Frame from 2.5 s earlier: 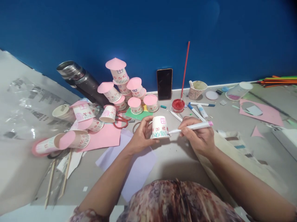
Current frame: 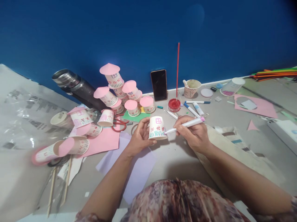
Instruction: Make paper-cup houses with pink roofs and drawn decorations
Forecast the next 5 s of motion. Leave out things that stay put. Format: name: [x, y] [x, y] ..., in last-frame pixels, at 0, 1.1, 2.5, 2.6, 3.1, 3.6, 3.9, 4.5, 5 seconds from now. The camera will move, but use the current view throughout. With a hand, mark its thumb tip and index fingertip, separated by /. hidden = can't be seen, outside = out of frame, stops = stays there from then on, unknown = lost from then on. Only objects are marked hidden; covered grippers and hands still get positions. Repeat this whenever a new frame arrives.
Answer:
white marker with pink tip: [185, 126] [188, 113] [178, 136] [178, 140] [171, 143] [174, 136] [198, 107] [192, 112] [188, 115]
left hand: [158, 142]/[151, 120] [162, 136]/[152, 118] [151, 153]/[146, 148] [154, 154]/[149, 147] [161, 153]/[158, 150] [160, 142]/[161, 140] [155, 142]/[157, 133] [153, 133]/[154, 119] [153, 144]/[149, 118]
right hand: [176, 125]/[176, 131] [187, 105]/[185, 111] [174, 133]/[172, 129] [172, 137]/[170, 134] [166, 139]/[166, 138] [167, 134]/[166, 133] [189, 102]/[189, 109] [190, 111]/[188, 109] [168, 136]/[163, 114]

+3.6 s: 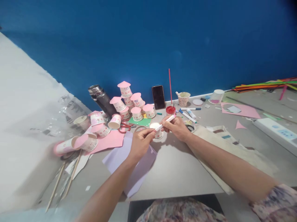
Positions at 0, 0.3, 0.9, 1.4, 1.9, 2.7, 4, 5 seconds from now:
white paper cup with drawn window, flowers and grass: [157, 131] [157, 131] [155, 126] [153, 124] [157, 129] [158, 128] [146, 124] [145, 124]
white marker with pink tip: [166, 122] [185, 105] [183, 112] [182, 117] stops
left hand: [156, 131]/[158, 131] [153, 132]/[155, 124] [153, 132]/[153, 117] [151, 132]/[149, 116] [156, 138]/[151, 118] [155, 136]/[153, 120] [138, 123]/[148, 119] [134, 121]/[150, 122]
right hand: [160, 121]/[162, 125] [179, 103]/[180, 110] [185, 115]/[183, 114] [164, 131]/[161, 115] [159, 138]/[157, 121] [162, 138]/[158, 119] [165, 118]/[164, 118] [158, 121]/[157, 125]

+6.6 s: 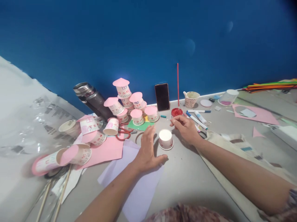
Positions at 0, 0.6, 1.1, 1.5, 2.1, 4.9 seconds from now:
white paper cup with drawn window, flowers and grass: [166, 139] [167, 139] [165, 132] stops
pink paper scrap with round cutout: [263, 115] [263, 115] [263, 115] [263, 115] [263, 115] [248, 111]
left hand: [167, 153]/[156, 128] [151, 138]/[148, 128] [152, 139]/[150, 130] [130, 128]/[133, 123] [135, 171]/[136, 159] unknown
right hand: [172, 120]/[172, 124] [163, 142]/[160, 134] [169, 129]/[167, 125] [168, 130]/[166, 130] [207, 93]/[204, 99] [254, 116]/[258, 111]

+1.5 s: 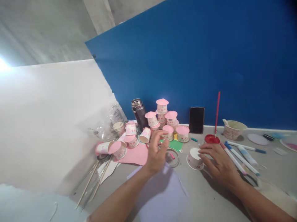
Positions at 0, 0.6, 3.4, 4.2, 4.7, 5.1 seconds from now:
pink paper scrap with round cutout: [290, 142] [290, 142] outside outside outside [267, 183]
left hand: [166, 139]/[168, 135] [160, 183]/[162, 171] unknown
right hand: [201, 153]/[198, 153] [258, 126]/[254, 131] outside unknown

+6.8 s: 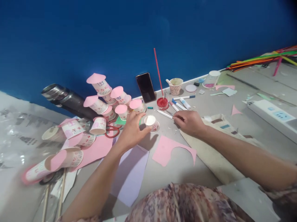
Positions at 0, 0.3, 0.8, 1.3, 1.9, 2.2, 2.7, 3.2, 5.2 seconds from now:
white paper cup with drawn window, flowers and grass: [151, 123] [152, 124] [162, 143] [166, 144] [166, 146] [166, 146] [164, 145] [150, 127] [151, 123]
left hand: [151, 125]/[147, 115] [151, 124]/[150, 115] [158, 145]/[159, 134] [162, 148]/[166, 137] [150, 154]/[151, 146] [150, 157]/[152, 154] [160, 153]/[160, 135] [149, 130]/[147, 122] unknown
right hand: [174, 119]/[173, 121] [175, 117]/[173, 120] [174, 119]/[173, 120] [174, 120]/[172, 122] [175, 122]/[175, 125] [174, 122]/[172, 125] [179, 140]/[183, 142] [180, 147]/[180, 148] unknown

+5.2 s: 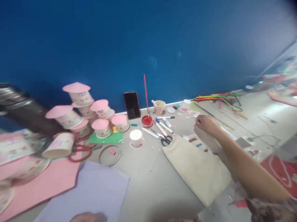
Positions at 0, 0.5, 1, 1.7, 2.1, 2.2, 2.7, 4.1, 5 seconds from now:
lavender paper sheet: [90, 194] [90, 194] [90, 194] [90, 194] outside outside stops
large pink paper sheet: [44, 184] [44, 184] [44, 184] [59, 177] [57, 171] [56, 169] [41, 175] [36, 180] [34, 169]
roofless paper cup with pink door: [59, 145] [59, 145] [59, 145] [59, 145] [66, 147] [66, 146] [65, 146] [63, 147] [62, 144]
short paper-cup house with pink roof: [26, 168] [26, 168] [26, 168] [28, 163] [27, 160] [26, 159] [26, 158] [30, 158] [28, 153]

